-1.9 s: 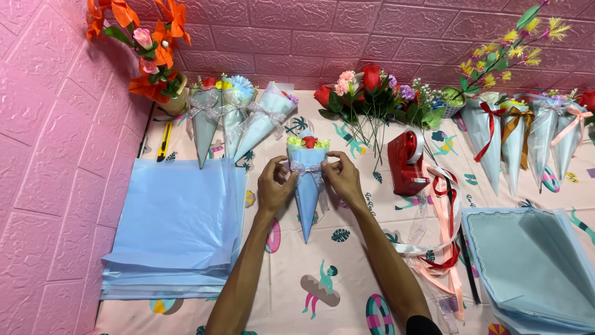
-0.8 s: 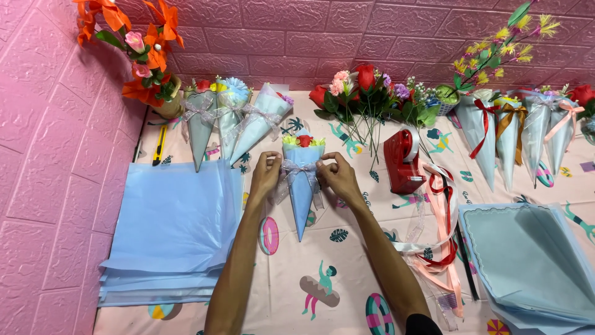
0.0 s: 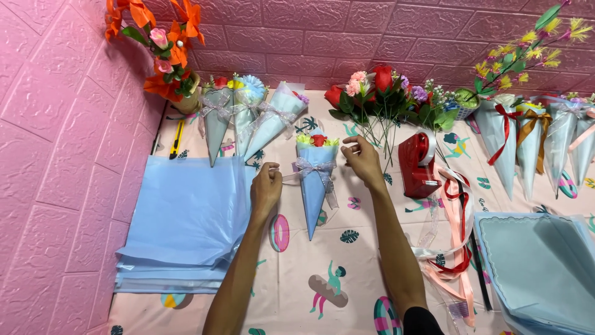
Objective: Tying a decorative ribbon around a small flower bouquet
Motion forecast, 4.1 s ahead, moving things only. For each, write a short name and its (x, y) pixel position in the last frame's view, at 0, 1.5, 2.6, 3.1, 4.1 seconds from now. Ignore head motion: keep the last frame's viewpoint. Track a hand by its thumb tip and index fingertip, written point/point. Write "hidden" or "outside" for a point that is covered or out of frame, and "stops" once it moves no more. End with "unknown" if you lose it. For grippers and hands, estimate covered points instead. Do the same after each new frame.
blue paper cone bouquet with red rose, yellow flowers and sheer ribbon bow: (315, 179) (315, 179) (313, 177) (324, 166) (317, 160)
left hand: (276, 174)/(279, 168) (277, 173)/(282, 173) (280, 174)/(285, 173) (300, 200)/(303, 185) (316, 209)/(313, 201)
right hand: (344, 149)/(344, 143) (368, 156)/(370, 150) (317, 149)/(322, 148) (334, 137)/(335, 137) (335, 153)/(332, 135)

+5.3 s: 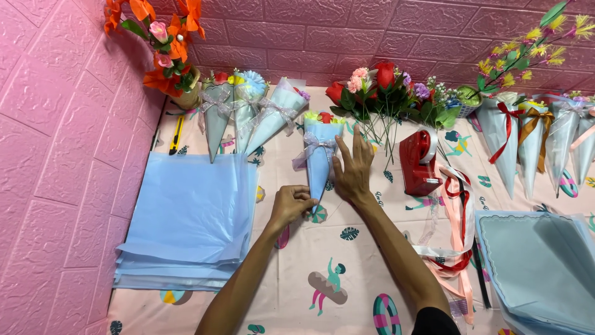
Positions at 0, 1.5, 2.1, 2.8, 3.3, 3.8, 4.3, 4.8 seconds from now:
blue paper cone bouquet with red rose, yellow flowers and sheer ribbon bow: (320, 154) (327, 152) (318, 149) (319, 148) (321, 147) (319, 147) (303, 142) (235, 103)
left hand: (315, 204)/(313, 192) (323, 211)/(320, 202) (318, 208)/(315, 200) (317, 206)/(313, 202) (312, 207)/(313, 198) (314, 209)/(313, 201) (308, 200)/(305, 190) (236, 153)/(232, 144)
right hand: (335, 156)/(336, 136) (325, 198)/(320, 188) (326, 202)/(320, 194) (326, 203)/(321, 193) (324, 200)/(322, 195) (324, 203)/(320, 194) (325, 185)/(321, 180) (323, 184)/(321, 181)

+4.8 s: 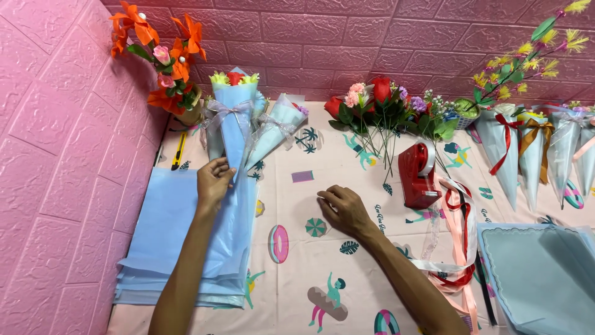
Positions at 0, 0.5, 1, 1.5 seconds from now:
blue paper cone bouquet with red rose, yellow flowers and sheer ribbon bow: (234, 121) (221, 121) (220, 117) (217, 117)
left hand: (234, 169)/(231, 160) (222, 165)/(218, 157) (216, 165)/(210, 151) (219, 161)/(204, 146)

